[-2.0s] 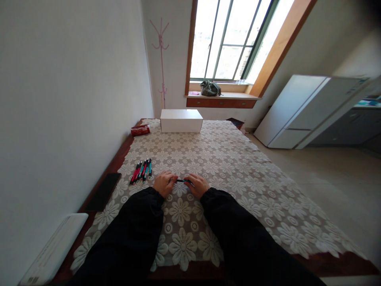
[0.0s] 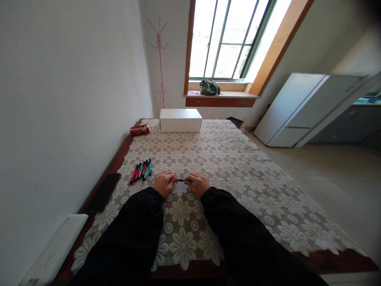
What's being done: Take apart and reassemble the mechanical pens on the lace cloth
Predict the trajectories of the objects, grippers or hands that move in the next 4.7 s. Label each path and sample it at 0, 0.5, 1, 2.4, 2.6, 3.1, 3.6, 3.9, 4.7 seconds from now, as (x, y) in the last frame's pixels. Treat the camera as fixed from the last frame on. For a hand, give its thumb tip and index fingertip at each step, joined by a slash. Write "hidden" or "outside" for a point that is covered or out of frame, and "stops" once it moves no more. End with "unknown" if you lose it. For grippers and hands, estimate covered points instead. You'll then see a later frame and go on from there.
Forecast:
teal and black mechanical pen: (185, 180) (184, 180) (184, 179) (184, 178) (184, 175) (187, 174) stops
right hand: (185, 182)/(185, 182) (185, 182)/(184, 182) (185, 181)/(184, 180) (187, 179)/(185, 179) (187, 179)/(186, 178) (193, 173)/(194, 172) (204, 165)/(196, 168) (204, 167)/(196, 168) (203, 169)/(195, 169)

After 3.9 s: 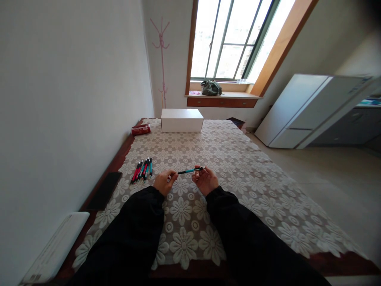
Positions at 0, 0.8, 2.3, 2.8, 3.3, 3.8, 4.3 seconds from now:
teal and black mechanical pen: (189, 171) (190, 173) (189, 173) (186, 173) (220, 166) stops
teal and black mechanical pen: (151, 167) (151, 167) (151, 167) (151, 167) (151, 167) (153, 167) (177, 172)
left hand: (177, 176)/(177, 178) (178, 178)/(178, 177) (178, 179)/(177, 179) (174, 174)/(173, 173) (165, 174)/(165, 169) (160, 176)/(166, 173) (169, 179)/(177, 177)
right hand: (205, 167)/(197, 168) (204, 169)/(196, 169) (203, 170)/(197, 169) (195, 173)/(191, 173) (222, 170)/(224, 171) (220, 170)/(221, 167) (207, 171)/(204, 165)

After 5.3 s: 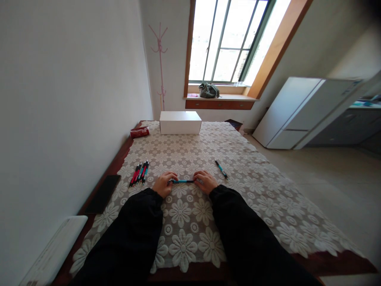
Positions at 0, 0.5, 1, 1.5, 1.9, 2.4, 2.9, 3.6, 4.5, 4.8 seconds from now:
teal and black mechanical pen: (182, 181) (181, 180) (182, 180) (187, 180) (202, 189) (191, 185) (187, 183) stops
left hand: (171, 184)/(178, 183) (169, 183)/(176, 181) (171, 181)/(176, 181) (173, 183)/(178, 182) (177, 183)/(180, 183) (180, 186)/(180, 180) (177, 183)/(178, 180) (178, 185)/(178, 185) (178, 183)/(173, 191) (179, 183)/(178, 188)
right hand: (196, 182)/(194, 182) (197, 181)/(196, 181) (196, 182)/(195, 181) (198, 173)/(198, 174) (193, 177)/(197, 177) (188, 187)/(188, 183) (187, 185)/(187, 185) stops

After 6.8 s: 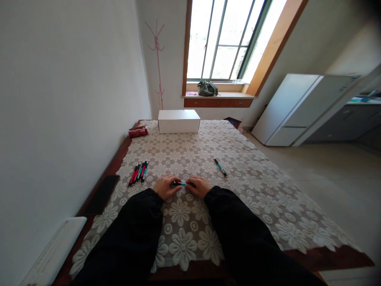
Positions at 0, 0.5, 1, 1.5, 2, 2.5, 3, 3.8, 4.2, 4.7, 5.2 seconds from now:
teal and black mechanical pen: (183, 184) (183, 184) (183, 183) (184, 184) (183, 183) (183, 184) (185, 182) (189, 178) (192, 176) stops
left hand: (181, 188)/(180, 185) (181, 186)/(180, 186) (181, 187)/(180, 186) (181, 188)/(180, 185) (181, 186)/(180, 186) (180, 186)/(180, 186) (177, 185)/(179, 183) (173, 181)/(176, 180) (170, 179)/(173, 178) stops
right hand: (185, 187)/(187, 186) (185, 187)/(186, 186) (185, 187)/(187, 186) (185, 186)/(187, 186) (185, 186)/(186, 186) (186, 186)/(187, 186) (187, 183)/(186, 182) (191, 180)/(188, 179) (194, 178)/(190, 177) (196, 181)/(187, 179) (197, 180)/(188, 178)

